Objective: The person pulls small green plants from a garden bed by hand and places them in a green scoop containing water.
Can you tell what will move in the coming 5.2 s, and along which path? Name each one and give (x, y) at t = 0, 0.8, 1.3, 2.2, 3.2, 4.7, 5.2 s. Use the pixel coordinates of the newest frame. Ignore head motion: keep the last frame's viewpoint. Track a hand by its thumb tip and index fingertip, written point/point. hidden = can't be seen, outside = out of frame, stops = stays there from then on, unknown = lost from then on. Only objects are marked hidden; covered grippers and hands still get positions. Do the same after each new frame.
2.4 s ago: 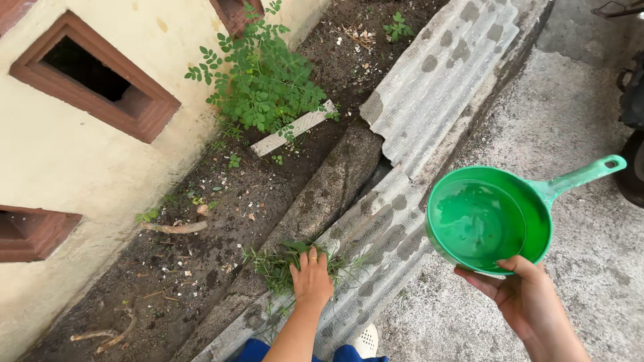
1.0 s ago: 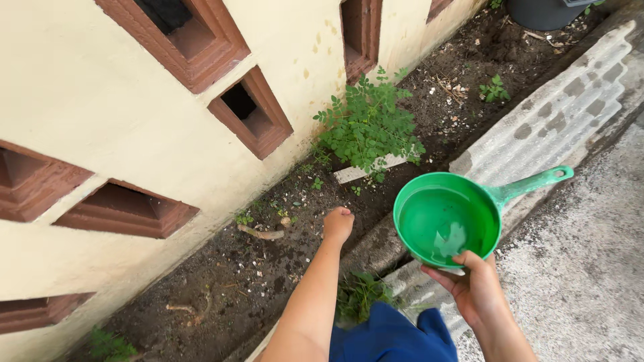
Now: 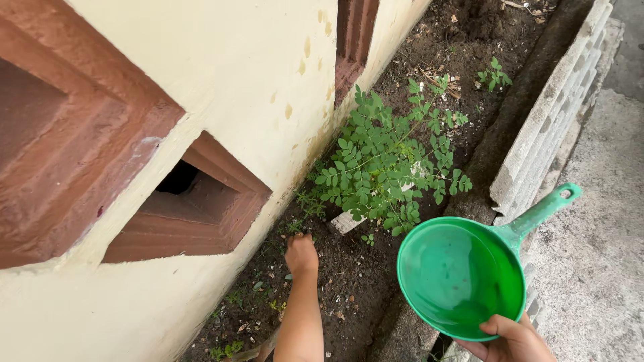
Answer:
green plastic scoop: (462, 278) (482, 287) (484, 283) (475, 283) (475, 287) hidden hidden
small tuft of fine green weeds: (309, 204) (321, 201) (293, 226) (294, 230) (280, 240) (314, 191) (330, 187)
left hand: (311, 244)/(310, 236) (319, 212)/(325, 207) (301, 229)/(302, 224) (297, 237)/(289, 234) (285, 244)/(282, 242) (317, 198)/(313, 190) (330, 190)/(333, 185)
right hand: (484, 324)/(492, 283) (512, 333)/(503, 294) (507, 330)/(497, 293) (501, 332)/(491, 301) (504, 336)/(492, 303) unknown

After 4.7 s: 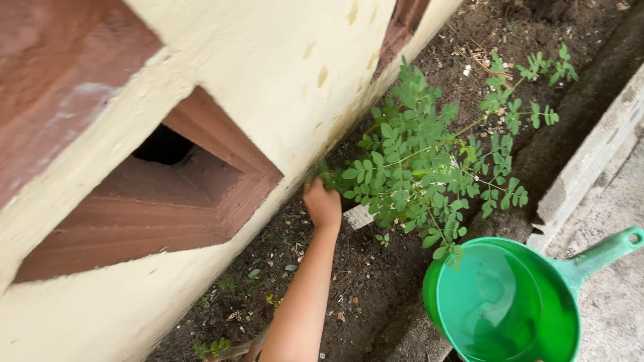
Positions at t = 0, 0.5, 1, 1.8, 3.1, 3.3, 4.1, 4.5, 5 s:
green plastic scoop: hidden hidden hidden (509, 302) (622, 292) outside outside outside outside
small tuft of fine green weeds: (324, 175) (342, 172) (312, 188) hidden (359, 214) (353, 273) outside (467, 356) hidden
left hand: (327, 184)/(324, 174) (342, 176)/(346, 171) (325, 195)/(325, 186) (384, 208)/(380, 209) (369, 225)/(364, 223) (365, 281)/(362, 278) outside outside outside

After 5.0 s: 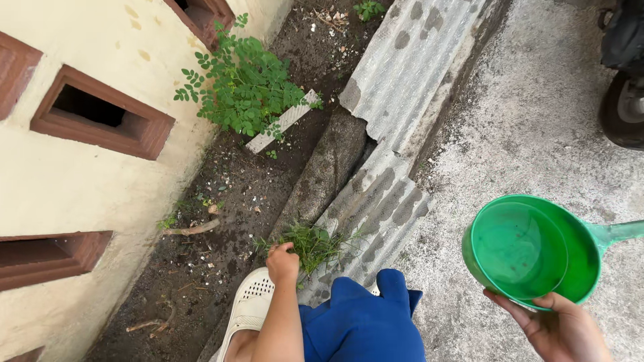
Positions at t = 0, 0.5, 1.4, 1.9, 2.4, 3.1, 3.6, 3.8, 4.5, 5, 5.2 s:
green plastic scoop: (533, 251) (508, 242) (487, 252) (461, 250) (477, 270) (444, 264) (437, 262) (435, 258) (404, 254) (340, 285) (284, 328)
grey corrugated roofing sheet: (352, 241) (352, 241) (352, 241) (339, 253) (335, 267) (306, 253) (286, 245) (284, 247) (289, 273) stops
left hand: (289, 255)/(290, 244) (278, 266)/(281, 251) (316, 222)/(314, 214) (330, 237)/(314, 223) (332, 254)/(315, 237) (299, 244)/(281, 232) (289, 220)/(271, 204) (287, 220)/(269, 205) (234, 215)/(219, 203) (258, 304)/(242, 283) outside/(250, 332)
right hand: (535, 296)/(536, 273) (513, 288)/(509, 261) (491, 291)/(490, 254) (465, 285)/(462, 261) (479, 307)/(482, 269) (449, 301)/(454, 266) (443, 302)/(452, 266) (438, 297)/(445, 264) (408, 291)/(414, 262) (357, 329)/(364, 285) outside/(320, 331)

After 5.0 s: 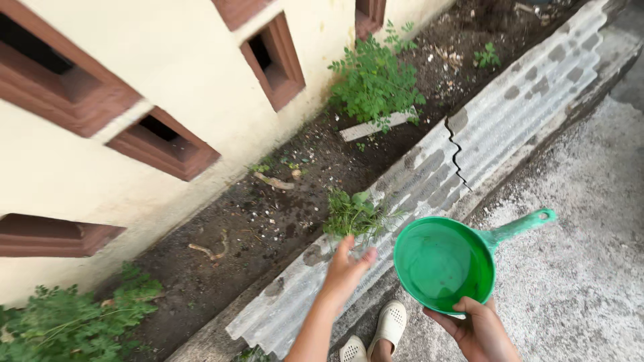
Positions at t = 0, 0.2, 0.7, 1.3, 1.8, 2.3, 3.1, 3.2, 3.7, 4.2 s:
green plastic scoop: (444, 264) (406, 272) (286, 263) (195, 209) (210, 195) (220, 191) (201, 205) (176, 224) (0, 351) (9, 359)
left hand: (372, 249)/(346, 232) (369, 288)/(354, 270) (271, 308)/(239, 282) (198, 237)/(160, 264) (209, 226)/(177, 251) (220, 219)/(190, 243) (206, 232)/(178, 260) (178, 250)/(149, 278) outside outside
right hand: (457, 304)/(462, 274) (429, 316)/(430, 290) (331, 234)/(329, 212) (217, 126)/(224, 127) (200, 151)/(202, 157) (226, 202)/(236, 204) (207, 209)/(217, 213) (158, 218)/(166, 225) (31, 312)/(45, 307) (58, 272)/(82, 269)

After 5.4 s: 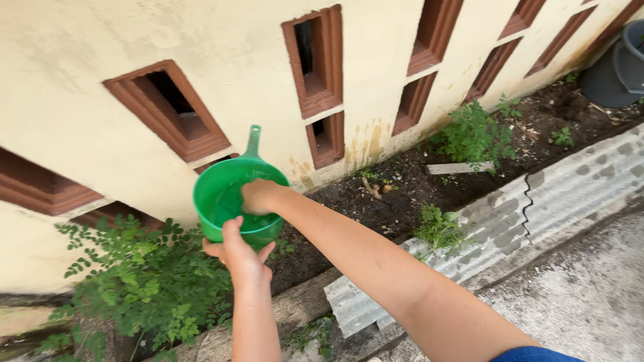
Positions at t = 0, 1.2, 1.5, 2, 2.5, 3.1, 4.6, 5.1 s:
green plastic scoop: (240, 201) (60, 221) (60, 210) (60, 236) (64, 231) (69, 215) (68, 218) (215, 241)
left hand: (235, 219)/(202, 236) (84, 230)/outside (61, 219)/outside (89, 241)/outside (82, 240)/(3, 259) (72, 231)/(12, 249) (107, 241)/outside (199, 270)/(175, 272)
right hand: (243, 209)/(247, 201) (111, 191)/(131, 196) (92, 205)/(95, 202) (137, 192)/(149, 187) (119, 231)/(125, 239) (89, 234)/(92, 240) (174, 207)/(176, 184) (322, 219)/(322, 190)

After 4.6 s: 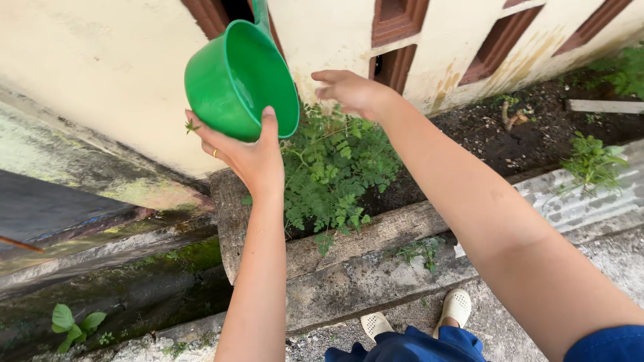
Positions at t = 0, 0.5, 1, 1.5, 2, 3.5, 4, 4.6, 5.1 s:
green plastic scoop: (243, 80) (381, 133) (571, 218) (552, 205) (537, 183) (496, 172) (510, 245) outside outside
large bunch of leafy weeds: (594, 163) (594, 163) (594, 163) (594, 163) (594, 163) (559, 188) outside outside outside
left hand: (273, 114)/(184, 113) (376, 159)/(325, 163) (559, 245)/(498, 217) (548, 229)/(507, 215) (542, 203)/(499, 195) (505, 187)/(467, 189) (519, 267)/(472, 260) outside outside
right hand: (319, 95)/(317, 70) (496, 129)/(498, 96) (606, 245)/(581, 230) (615, 259)/(592, 252) (603, 214)/(598, 228) (536, 212)/(535, 208) outside/(641, 304) outside outside

